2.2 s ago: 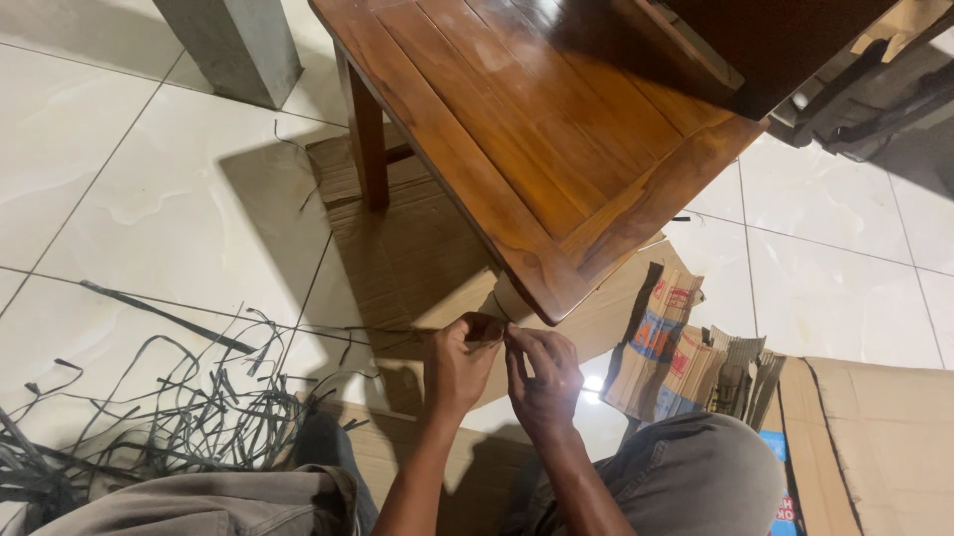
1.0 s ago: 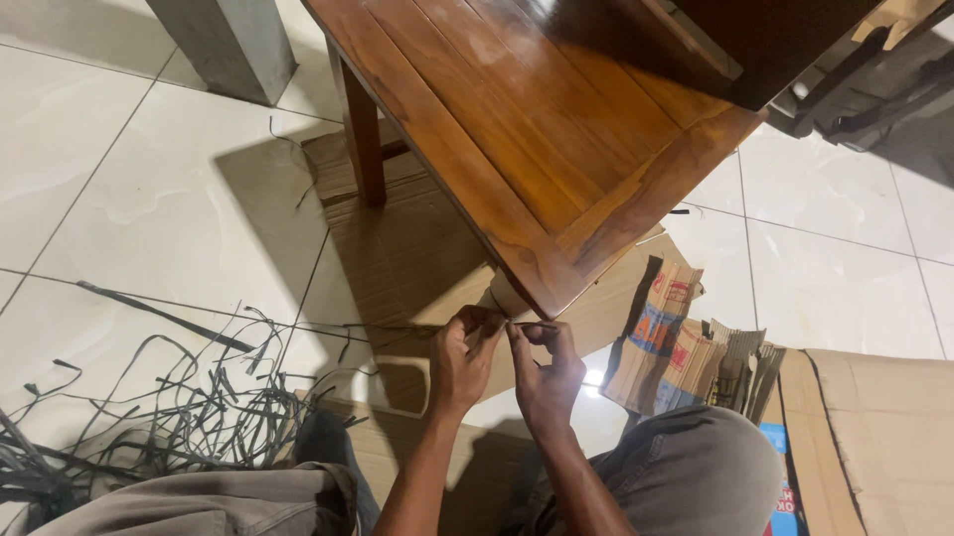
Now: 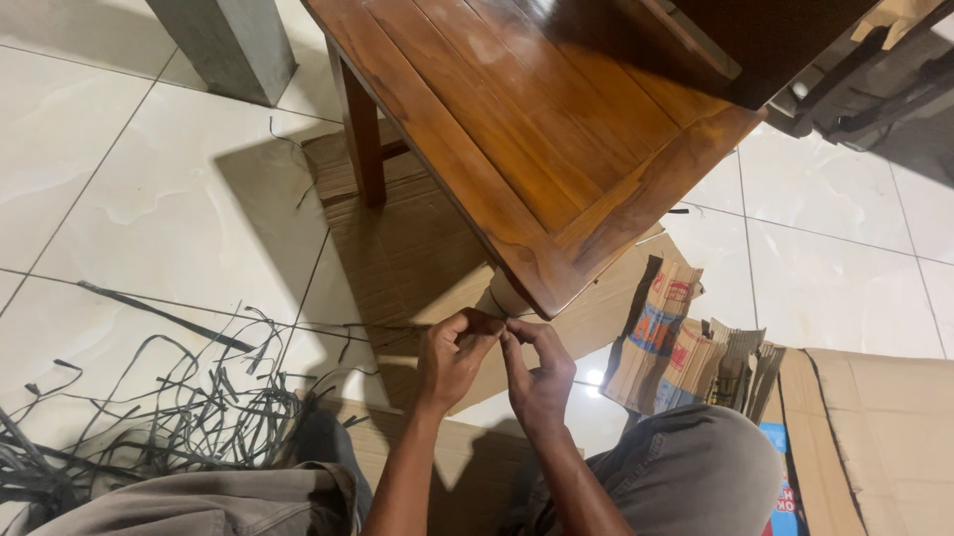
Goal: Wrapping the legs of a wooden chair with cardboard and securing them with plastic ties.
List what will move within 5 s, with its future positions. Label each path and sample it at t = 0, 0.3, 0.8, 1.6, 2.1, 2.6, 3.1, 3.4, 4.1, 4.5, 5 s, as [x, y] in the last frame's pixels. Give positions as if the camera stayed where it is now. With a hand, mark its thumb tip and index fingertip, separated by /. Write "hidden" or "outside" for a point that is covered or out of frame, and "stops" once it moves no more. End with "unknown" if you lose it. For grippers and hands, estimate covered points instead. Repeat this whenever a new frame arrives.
left hand: [504, 330]/[499, 331] [505, 332]/[499, 326] [508, 331]/[500, 330] [500, 325]/[494, 322] [490, 321]/[487, 306] [497, 324]/[491, 308] [501, 323]/[496, 309] [498, 316]/[488, 305] [464, 313]/[465, 307] [440, 349]/[440, 350] [407, 374]/[407, 369]
right hand: [503, 332]/[506, 322] [510, 331]/[509, 322] [509, 333]/[509, 326] [514, 335]/[516, 326] [534, 342]/[542, 334] [529, 347]/[532, 340] [514, 360]/[516, 359] [514, 363]/[516, 366] [457, 395]/[461, 397] [436, 432]/[443, 429] [413, 451]/[422, 449]

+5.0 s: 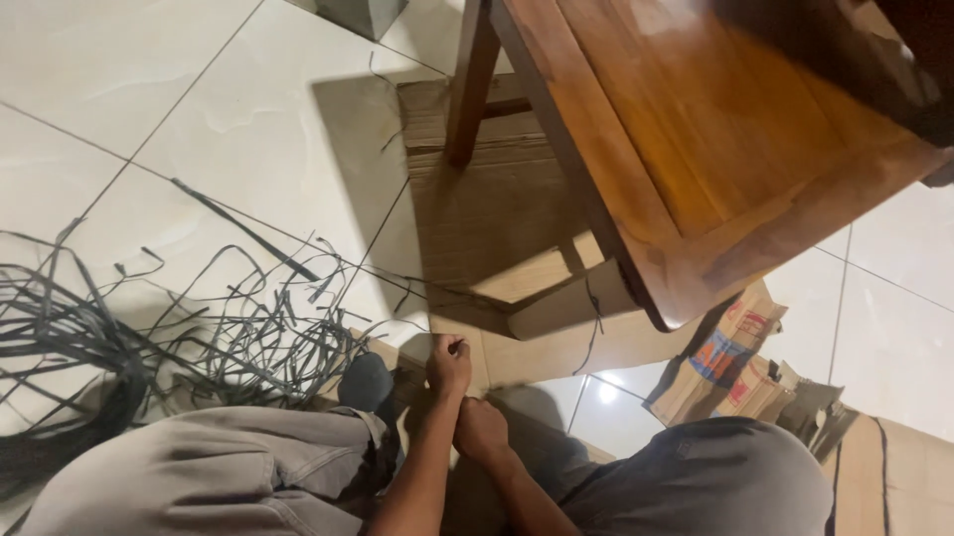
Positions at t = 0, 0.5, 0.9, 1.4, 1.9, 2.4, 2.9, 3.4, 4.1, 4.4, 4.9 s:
black plastic tie: hidden hidden hidden hidden [356, 348] [346, 335] [323, 294] [395, 298] [471, 299] [512, 303] [610, 306]
left hand: [463, 346]/[462, 341] [438, 356]/[437, 348] [386, 326]/[385, 317] [334, 344]/[336, 342] [361, 354]/[350, 355] [350, 331]/[348, 329] [311, 272]/[310, 267] [399, 262]/[394, 259] [430, 246]/[428, 250] [482, 246]/[482, 251] [563, 276]/[578, 273]
right hand: [455, 421]/[463, 421] [435, 432]/[447, 432] [426, 434]/[434, 433] [423, 434]/[432, 431] [420, 435]/[427, 434] [420, 434]/[426, 432] [421, 431]/[426, 427] [447, 343]/[452, 333] [507, 329]/[494, 332] [542, 342]/[536, 356] [648, 333]/[640, 327]

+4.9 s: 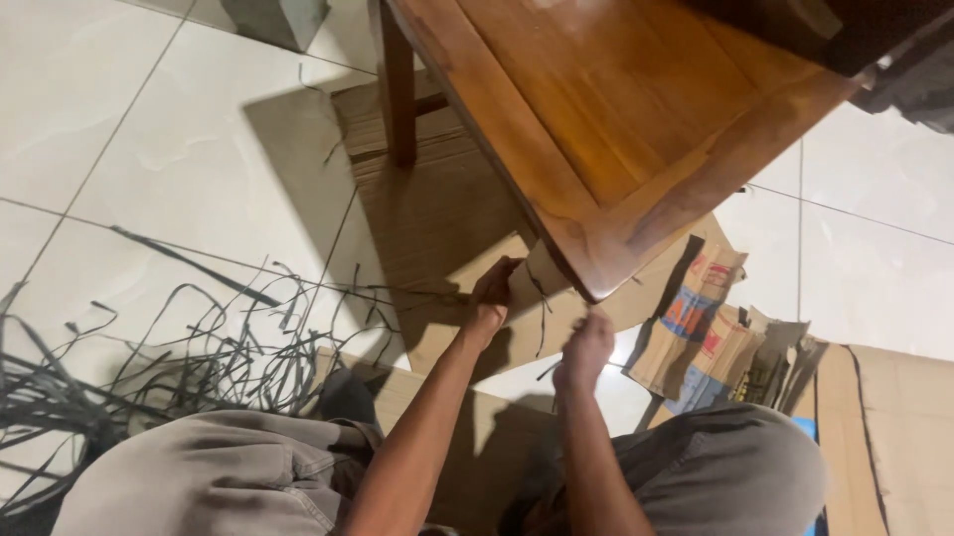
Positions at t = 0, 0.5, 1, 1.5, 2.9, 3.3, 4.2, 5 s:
black plastic tie: [555, 290] [523, 312] [522, 313] [521, 315] [506, 309] [508, 301] [514, 321] [515, 313]
left hand: [504, 268]/[521, 261] [510, 245]/[525, 263] [495, 256]/[527, 271] [514, 258]/[527, 267] [488, 308]/[468, 304] [500, 311]/[501, 314] [518, 321]/[511, 321] [516, 331]/[515, 322]
right hand: [593, 311]/[585, 307] [550, 289]/[535, 302] [527, 313]/[526, 304] [509, 315]/[527, 313] [513, 312]/[531, 315] [515, 312]/[529, 304] [520, 343]/[518, 327] [534, 336]/[532, 331]

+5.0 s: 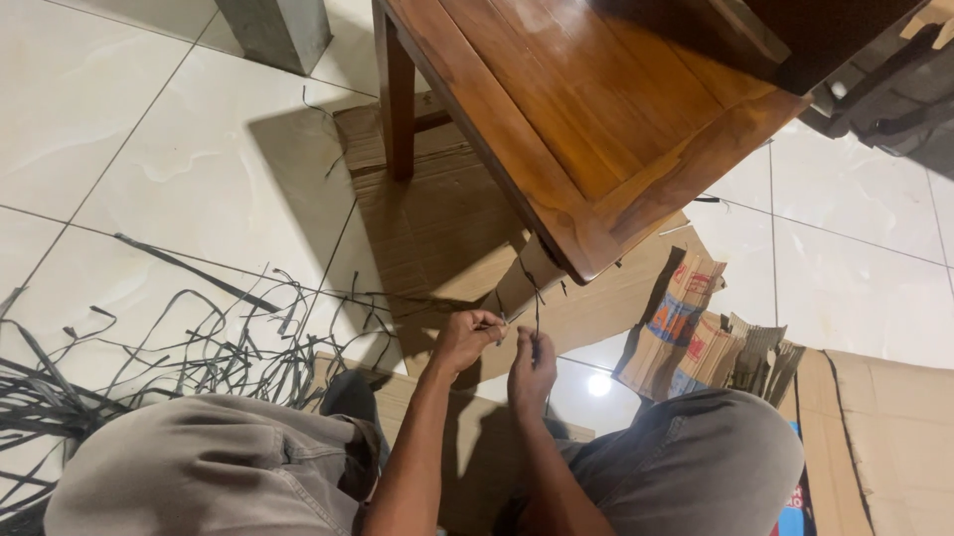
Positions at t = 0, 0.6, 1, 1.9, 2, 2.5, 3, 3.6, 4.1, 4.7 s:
left hand: [503, 333]/[502, 325] [497, 335]/[496, 321] [495, 328]/[497, 321] [491, 299]/[487, 303] [495, 301]/[482, 302] [495, 304]/[491, 304] [501, 317]/[496, 320] [491, 312]/[491, 314] [499, 319]/[495, 317] [509, 325]/[512, 325]
right hand: [520, 336]/[518, 332] [499, 321]/[501, 329] [511, 341]/[506, 320] [509, 321]/[511, 325] [510, 320]/[511, 324] [506, 323]/[509, 321] [508, 327]/[507, 324] [524, 324]/[527, 317] [526, 328]/[524, 324] [519, 339]/[515, 334]

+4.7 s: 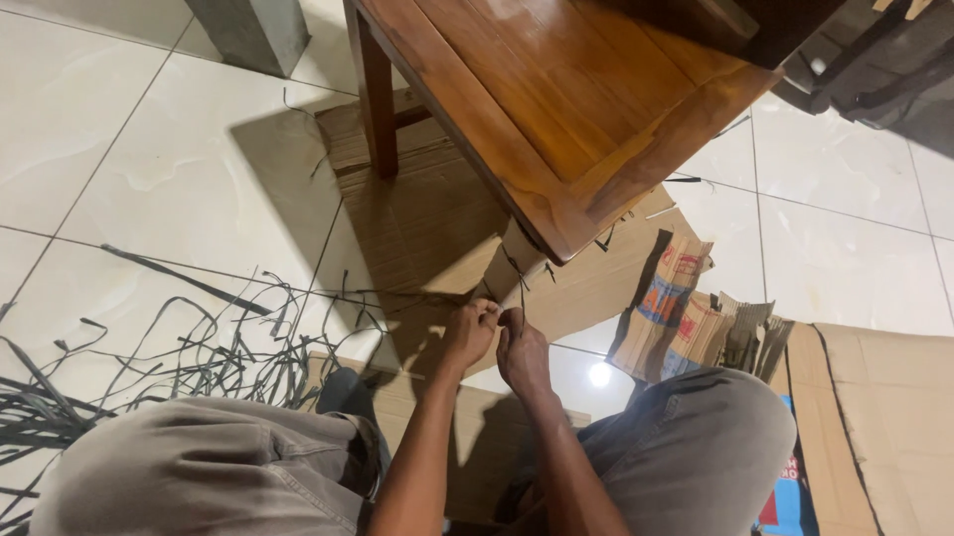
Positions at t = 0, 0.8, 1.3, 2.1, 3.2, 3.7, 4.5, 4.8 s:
left hand: [496, 315]/[499, 315] [492, 318]/[496, 314] [505, 318]/[503, 312] [492, 328]/[497, 317] [481, 321]/[484, 317] [480, 299]/[486, 304] [491, 300]/[488, 305] [496, 302]/[491, 307]
right hand: [506, 328]/[502, 323] [526, 310]/[510, 311] [505, 318]/[504, 318] [502, 309]/[504, 312] stops

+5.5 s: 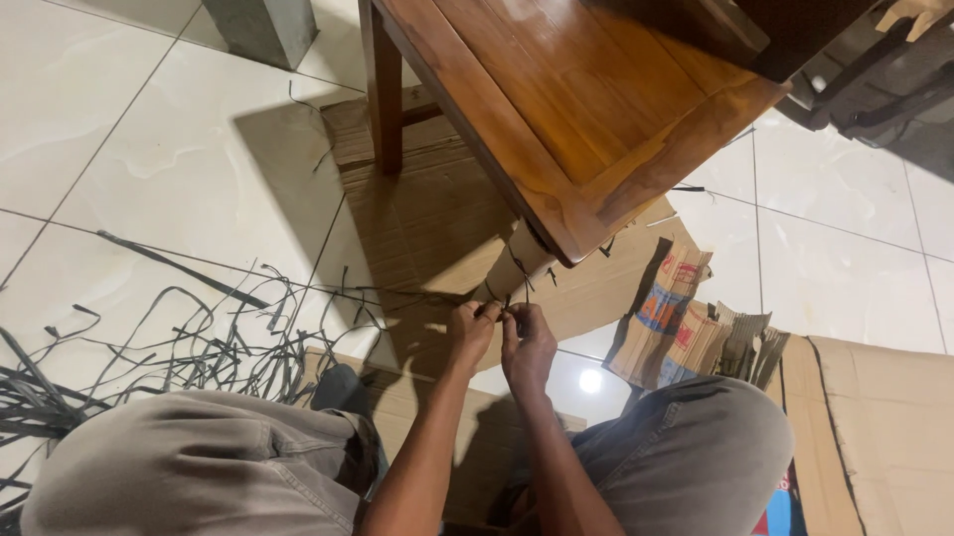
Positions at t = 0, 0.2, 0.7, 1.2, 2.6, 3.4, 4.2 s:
left hand: [498, 304]/[495, 316] [498, 302]/[495, 313] [495, 304]/[493, 316] [494, 306]/[489, 321] [496, 315]/[498, 311] [495, 306]/[491, 309] [459, 320]/[460, 317]
right hand: [505, 314]/[509, 312] [506, 317]/[505, 314] [503, 324]/[502, 322] [505, 320]/[502, 316] [503, 314]/[503, 317] [515, 314]/[525, 307] [497, 336]/[499, 336]

